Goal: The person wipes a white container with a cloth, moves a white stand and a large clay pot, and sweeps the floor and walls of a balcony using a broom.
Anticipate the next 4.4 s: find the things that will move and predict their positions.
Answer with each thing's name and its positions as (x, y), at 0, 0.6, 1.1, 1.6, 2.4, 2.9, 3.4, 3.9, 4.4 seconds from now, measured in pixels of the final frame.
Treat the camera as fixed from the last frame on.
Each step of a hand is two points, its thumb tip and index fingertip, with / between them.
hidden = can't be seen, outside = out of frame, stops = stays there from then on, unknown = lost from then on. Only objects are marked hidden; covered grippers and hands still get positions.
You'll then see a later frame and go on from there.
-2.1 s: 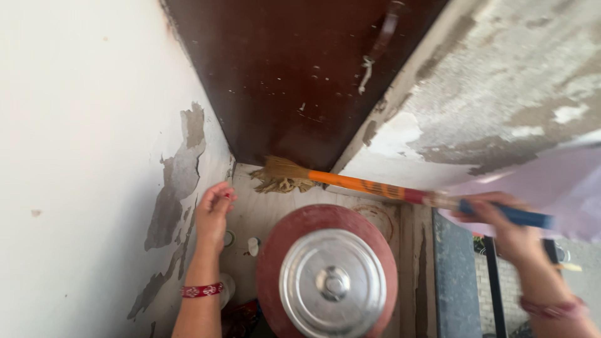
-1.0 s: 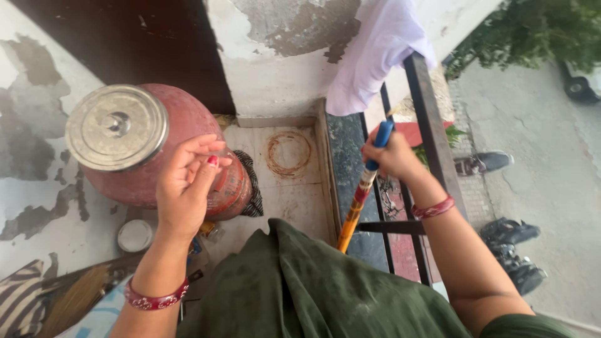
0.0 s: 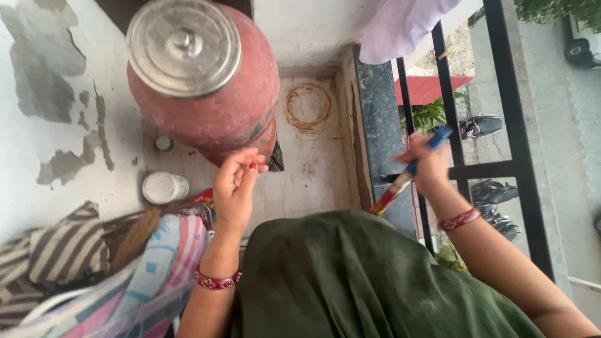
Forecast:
grass broom with orange and blue handle: (380, 207) (360, 154) (389, 133) (385, 223) (368, 247) (361, 124) (385, 236) (352, 168) (345, 230)
left hand: (255, 168)/(256, 153) (303, 175)/(304, 162) (343, 153)/(346, 139) (348, 158)/(351, 146) (312, 190)/(313, 178) (304, 173)/(306, 159) (224, 171)/(224, 156) (179, 218)/(173, 203) (231, 248)/(225, 232)
right hand: (409, 142)/(411, 145) (386, 113)/(387, 124) (461, 101)/(451, 115) (395, 145)/(397, 163) (372, 189)/(378, 199) (403, 135)/(403, 147) (402, 152)/(409, 165) (403, 114)/(407, 128) (389, 163)/(391, 166)

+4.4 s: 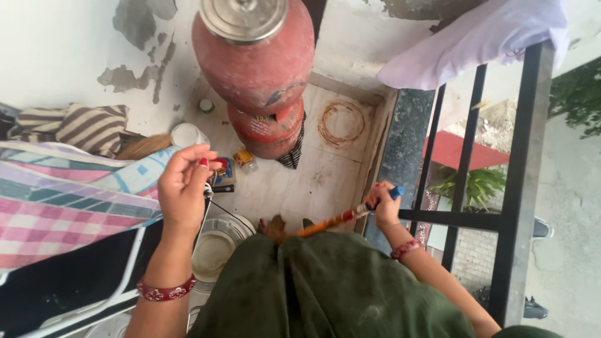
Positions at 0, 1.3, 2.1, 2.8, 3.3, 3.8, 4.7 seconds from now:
grass broom with orange and blue handle: (319, 226) (303, 218) (151, 194) (259, 119) (266, 230) (258, 239) (279, 223)
left hand: (204, 163)/(206, 148) (159, 192)/(157, 180) (227, 155)/(210, 132) (274, 106)/(266, 108) (284, 171)/(272, 169) (270, 186)/(264, 187) (216, 271)/(189, 285)
right hand: (385, 181)/(385, 185) (370, 160)/(372, 162) (160, 85)/(185, 104) (231, 80)/(246, 88) (266, 150)/(273, 147) (283, 155)/(268, 178) (267, 173)/(268, 172)

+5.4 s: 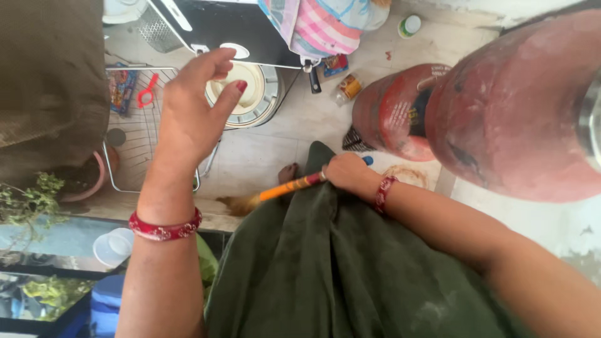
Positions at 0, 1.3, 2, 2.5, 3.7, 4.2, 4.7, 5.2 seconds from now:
grass broom with orange and blue handle: (284, 189) (307, 166) (270, 178) outside outside outside outside outside
left hand: (238, 83)/(226, 48) (183, 80)/(176, 50) (278, 175)/(304, 104) outside unknown
right hand: (331, 165)/(333, 165) (376, 209)/(376, 201) (405, 199)/(391, 154) unknown

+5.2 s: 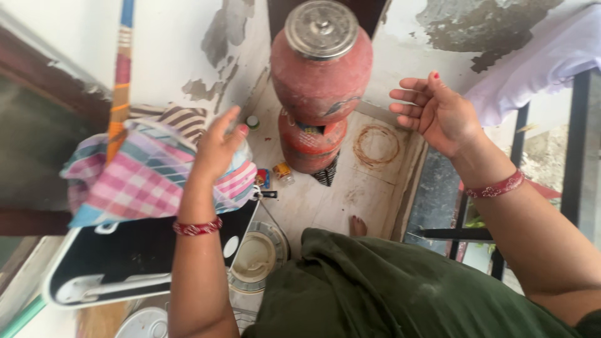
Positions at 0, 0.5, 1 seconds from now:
left hand: (244, 129)/(235, 107) (314, 149)/(306, 131) (302, 196)/(291, 182)
right hand: (436, 75)/(406, 84) (446, 74)/(421, 82) (331, 109)/(317, 125)

